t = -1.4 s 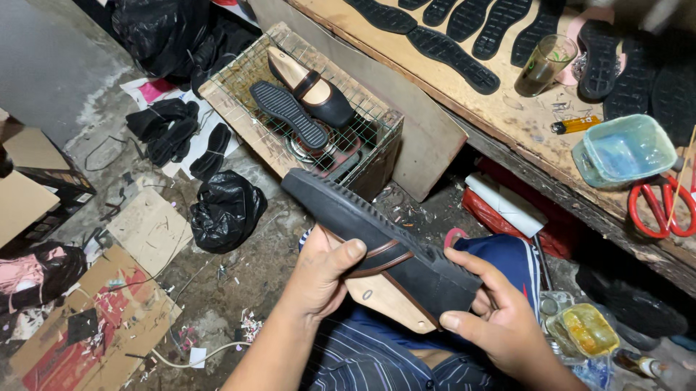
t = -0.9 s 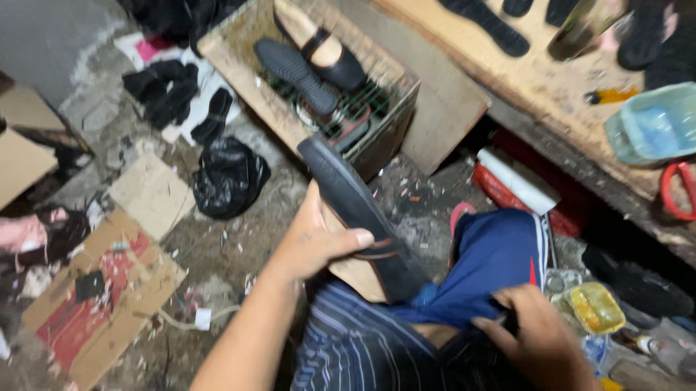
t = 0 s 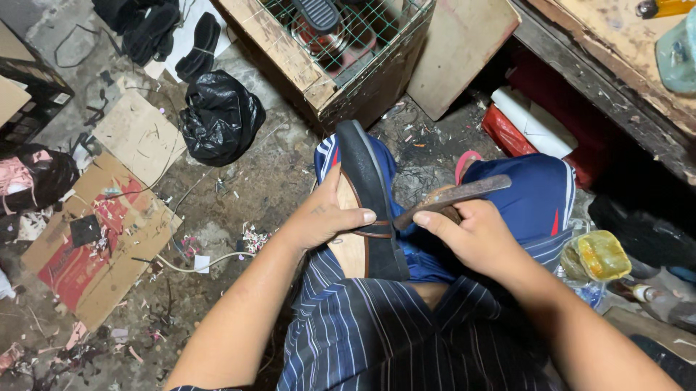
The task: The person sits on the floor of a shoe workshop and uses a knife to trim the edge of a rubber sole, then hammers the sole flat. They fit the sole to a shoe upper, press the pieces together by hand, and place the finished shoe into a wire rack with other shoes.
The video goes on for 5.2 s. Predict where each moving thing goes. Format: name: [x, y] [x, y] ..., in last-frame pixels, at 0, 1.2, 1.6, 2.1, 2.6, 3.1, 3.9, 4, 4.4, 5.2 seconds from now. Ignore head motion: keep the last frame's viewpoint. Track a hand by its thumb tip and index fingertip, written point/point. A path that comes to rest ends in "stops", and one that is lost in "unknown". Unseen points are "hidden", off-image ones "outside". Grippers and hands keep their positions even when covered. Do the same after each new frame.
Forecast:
black strap shoe with ribbed sole: [364, 204] [351, 172] [346, 157] [346, 159] [330, 158] [317, 157] [322, 155] [323, 155] [321, 159] [366, 136]
cobbler's hammer with wooden handle: [448, 206] [531, 214] [527, 243] [510, 255] [511, 257] [480, 214] [415, 229] [412, 227] [440, 244] [434, 214]
left hand: [370, 217]/[361, 161] [333, 160]/[329, 114] [321, 138]/[319, 99] [320, 139]/[323, 105] [299, 137]/[311, 114] [309, 132]/[300, 110] [320, 134]/[311, 107] [323, 134]/[311, 106] [312, 133]/[310, 114] [362, 160]/[339, 117]
right hand: [421, 221]/[419, 216] [517, 226]/[533, 204] [514, 255]/[535, 232] [494, 261]/[517, 245] [496, 272]/[521, 245] [452, 234]/[451, 213] [386, 232]/[412, 226] [382, 229]/[406, 224] [415, 249]/[430, 241] [396, 224]/[409, 224]

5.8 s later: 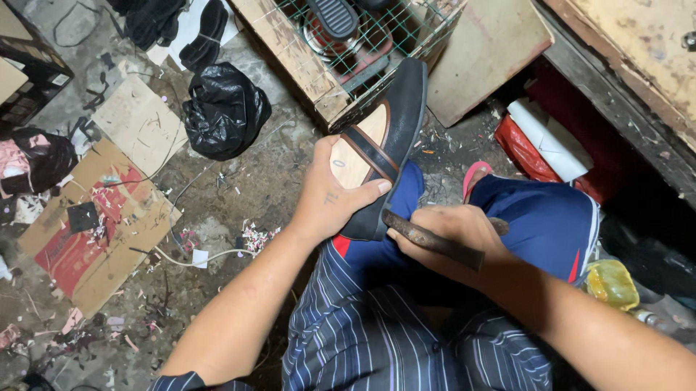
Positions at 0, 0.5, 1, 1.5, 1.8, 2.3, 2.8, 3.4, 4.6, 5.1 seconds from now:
black strap shoe with ribbed sole: [381, 150] [371, 155] [379, 145] [365, 155] [367, 148] [338, 152] [299, 134] [388, 227] [409, 218] [447, 197]
cobbler's hammer with wooden handle: [440, 236] [440, 244] [430, 253] [438, 264] [431, 264] [441, 239] [371, 272] hidden hidden [399, 280]
left hand: [384, 187]/[347, 140] [377, 182]/[340, 149] [384, 183]/[337, 145] [373, 176]/[341, 158] [377, 174]/[334, 155] [338, 167]/[328, 155] [316, 174]/[270, 147] [353, 212]/[314, 116] [433, 279]/[406, 186] [385, 267]/[377, 155]
right hand: [399, 245]/[420, 242] [396, 245]/[421, 251] [387, 251]/[415, 254] [394, 262]/[424, 262] [403, 272]/[404, 257] [428, 242]/[443, 220] [378, 290]/[361, 254] [428, 302]/[411, 234] [422, 209]/[406, 195] [545, 186]/[498, 154]

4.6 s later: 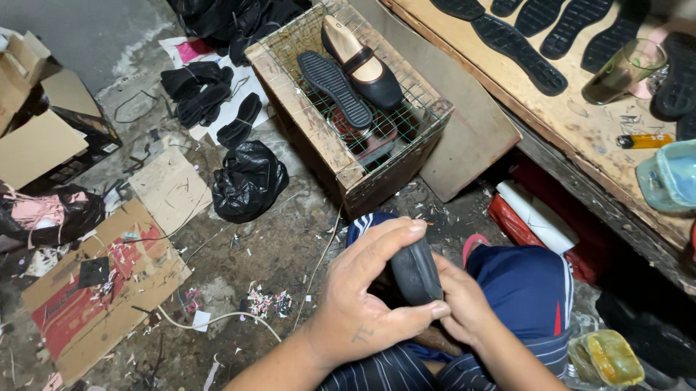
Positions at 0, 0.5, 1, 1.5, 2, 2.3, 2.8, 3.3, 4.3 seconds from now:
black strap shoe with ribbed sole: [415, 272] [446, 251] [461, 245] [446, 246] [422, 248] [418, 248] [379, 249] [382, 270] [408, 267]
cobbler's hammer with wooden handle: hidden [407, 328] [407, 328] [407, 328] [407, 328] [407, 328] [421, 316] [430, 307] hidden
left hand: [439, 310]/[416, 231] [400, 296]/[394, 211] [367, 253]/[364, 198] [340, 233]/[341, 196] [324, 230]/[334, 210] [321, 228]/[330, 208] [327, 220]/[406, 231] [346, 256]/[403, 258] [388, 253]/[418, 278]
right hand: [425, 270]/[411, 258] [526, 247]/[487, 222] [539, 281]/[514, 221] [529, 286]/[516, 224] [536, 280]/[487, 233] [527, 287]/[488, 231] [439, 333]/[439, 284] [432, 322]/[437, 299] [521, 343]/[522, 320]

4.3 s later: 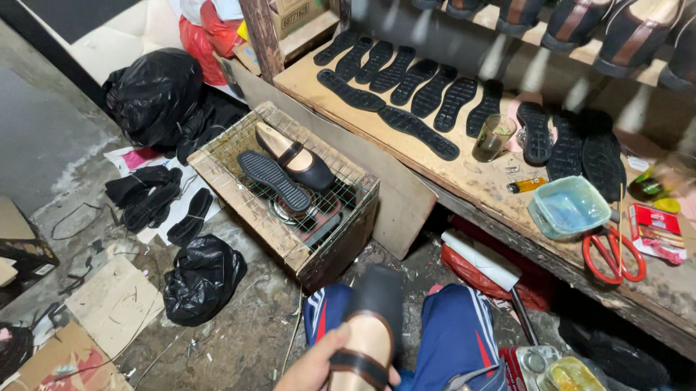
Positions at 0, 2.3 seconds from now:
left hand: [345, 329]/[378, 349] [356, 76]/[354, 79]
right hand: outside/[487, 368] [399, 276]/[399, 276]

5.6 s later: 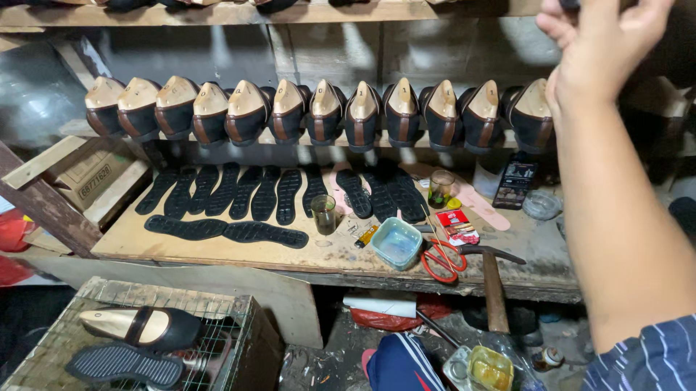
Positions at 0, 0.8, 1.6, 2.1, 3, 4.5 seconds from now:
black strap shoe with pink underside: hidden outside [366, 370] [359, 363] outside outside
left hand: [290, 376]/[266, 359] outside/[219, 387] [192, 353]/[189, 347] [114, 302]/[88, 322] outside outside
right hand: outside [389, 382]/outside [405, 365]/[375, 373] [367, 344]/[357, 346] [164, 336]/[160, 312] outside

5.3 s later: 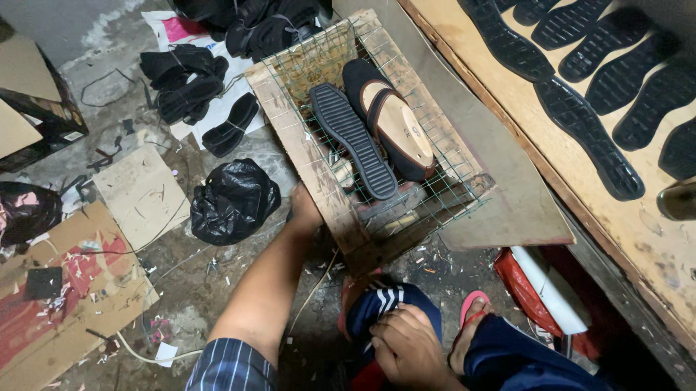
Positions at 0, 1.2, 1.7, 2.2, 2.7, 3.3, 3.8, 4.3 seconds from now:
black strap shoe with pink underside: [343, 174] [305, 342] [259, 231] [311, 181] [311, 179] [285, 200] [285, 319] outside
left hand: [346, 183]/[331, 171] [205, 302]/[235, 288] [200, 227]/[215, 233] [278, 165]/[274, 189] [281, 163]/[269, 188] [242, 194]/[249, 204] [217, 338]/[256, 319] [397, 343]/[417, 351]
right hand: [376, 343]/[374, 331] [358, 354]/[338, 330] [365, 325]/[371, 314] [385, 318]/[385, 311] [387, 318]/[387, 310] [390, 318]/[389, 307] outside/[360, 309] outside

